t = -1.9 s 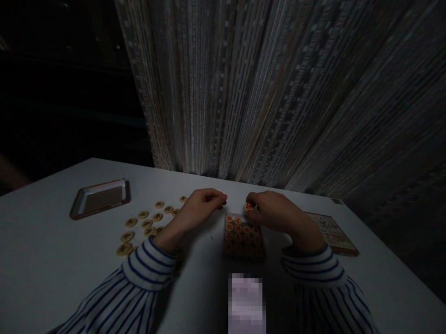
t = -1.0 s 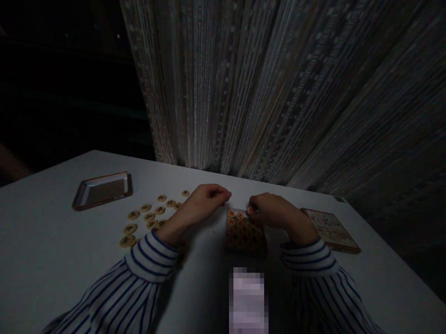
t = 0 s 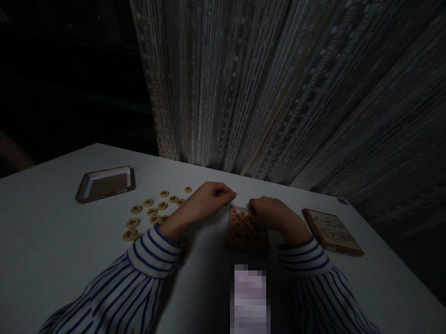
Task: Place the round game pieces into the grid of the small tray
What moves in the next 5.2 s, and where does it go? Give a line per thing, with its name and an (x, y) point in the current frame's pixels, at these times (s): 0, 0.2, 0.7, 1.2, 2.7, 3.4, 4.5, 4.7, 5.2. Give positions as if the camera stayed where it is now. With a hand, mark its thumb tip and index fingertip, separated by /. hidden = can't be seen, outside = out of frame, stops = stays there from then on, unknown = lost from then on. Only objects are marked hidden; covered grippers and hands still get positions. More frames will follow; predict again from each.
right hand: (253, 212)/(253, 211) (254, 213)/(253, 212) (253, 212)/(253, 213) (251, 211)/(252, 213) (256, 211)/(251, 212) (254, 212)/(249, 214) (254, 212)/(250, 214) (254, 212)/(250, 214) (260, 197)/(254, 196)

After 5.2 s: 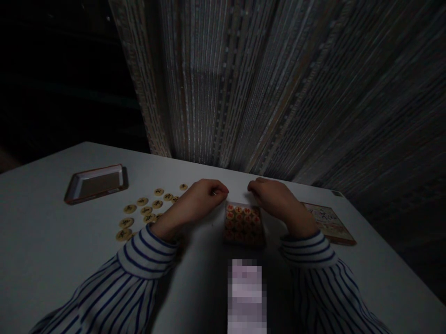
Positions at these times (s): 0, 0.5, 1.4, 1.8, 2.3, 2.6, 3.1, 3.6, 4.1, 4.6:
left hand: (227, 194)/(228, 197) (224, 176)/(222, 178) (158, 245)/(161, 239) (152, 248)/(156, 247) (121, 256)/(131, 248) (128, 270)/(132, 264) (139, 293)/(138, 276) (131, 289)/(133, 267) (124, 246)/(128, 234) (133, 245)/(134, 230)
right hand: (256, 192)/(249, 191) (271, 178)/(263, 175) (286, 239)/(276, 229) (274, 243)/(266, 232) (276, 244)/(267, 232) (272, 248)/(264, 234) (254, 254)/(251, 238) unknown

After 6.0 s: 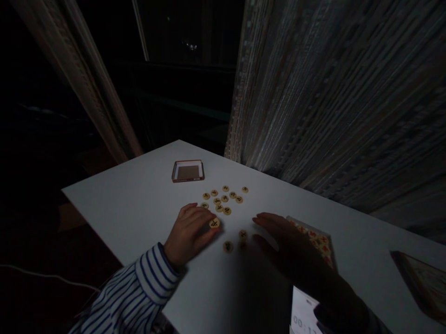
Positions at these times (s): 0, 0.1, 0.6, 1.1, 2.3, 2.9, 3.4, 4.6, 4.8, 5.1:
round wooden game piece with black character: (215, 224) (214, 223) (228, 226) (253, 228) (305, 237) (307, 244) (309, 244) hidden hidden hidden
left hand: (217, 229)/(217, 219) (218, 229)/(218, 219) (234, 231)/(229, 220) (263, 232)/(255, 224) (309, 242)/(301, 230) (304, 245)/(300, 240) (308, 247)/(304, 243) (291, 258)/(297, 256) stops
right hand: (260, 238)/(253, 222) (264, 237)/(257, 220) (283, 239)/(274, 219) (304, 252)/(292, 231) (332, 249)/(314, 241) (313, 257)/(305, 247) (315, 258)/(311, 252) (350, 271)/(340, 261) (349, 273)/(338, 262) (350, 278)/(339, 266)

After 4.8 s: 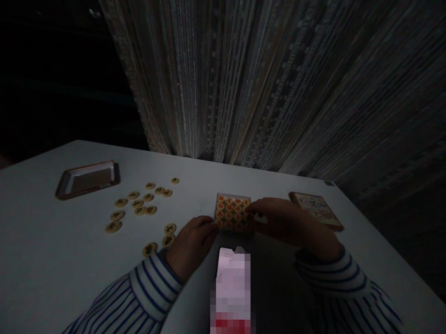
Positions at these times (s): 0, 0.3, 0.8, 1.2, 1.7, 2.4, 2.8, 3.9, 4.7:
right hand: (254, 223)/(248, 217) (256, 226)/(250, 220) (253, 226)/(250, 224) (252, 227)/(248, 225) (252, 228)/(246, 226) (252, 229)/(248, 225) (252, 228)/(249, 227) (253, 229)/(249, 223) (256, 233)/(257, 234)

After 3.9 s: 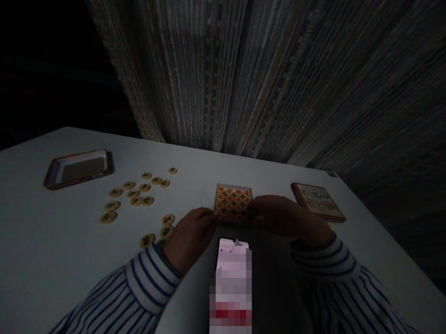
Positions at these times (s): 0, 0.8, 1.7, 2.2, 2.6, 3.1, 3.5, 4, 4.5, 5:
left hand: (214, 223)/(220, 219) (211, 224)/(216, 222) (206, 220)/(212, 219) (199, 211)/(205, 210) (156, 210)/(162, 207) (80, 188)/(92, 186) (75, 197)/(89, 195) (92, 206)/(94, 209) (114, 219)/(104, 214) (108, 218)/(104, 213)
right hand: (254, 220)/(250, 215) (257, 225)/(258, 225) (252, 222)/(252, 224) (251, 191)/(245, 193) (252, 181)/(245, 180) (208, 180)/(204, 182) (182, 180)/(184, 182) (151, 179)/(154, 182) (161, 180)/(163, 183) (162, 179)/(164, 182)

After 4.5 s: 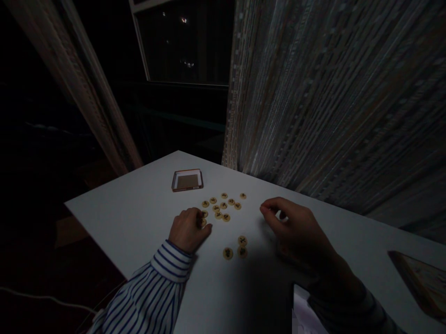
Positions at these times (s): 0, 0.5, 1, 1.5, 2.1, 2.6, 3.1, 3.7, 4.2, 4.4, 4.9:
round wooden game piece with black character: (202, 223) (203, 221) (206, 214) (209, 215) (208, 217) (207, 217) (211, 219) (216, 221) (225, 226) (235, 225) (265, 226)
left hand: (208, 224)/(202, 218) (204, 222)/(202, 217) (207, 218)/(206, 204) (211, 218)/(211, 207) (214, 219)/(213, 212) (216, 220)/(212, 214) (217, 219)/(215, 216) (223, 222)/(221, 219) (228, 220)/(228, 218) (236, 220)/(236, 217) (266, 224)/(266, 217)
right hand: (264, 209)/(261, 211) (266, 209)/(263, 211) (267, 209)/(264, 211) (274, 207)/(271, 208) (275, 207)/(272, 208) (278, 210)/(274, 212) (283, 219)/(276, 218) (299, 231)/(292, 231) (314, 236)/(308, 237) (319, 236)/(312, 236) (326, 234)/(318, 235)

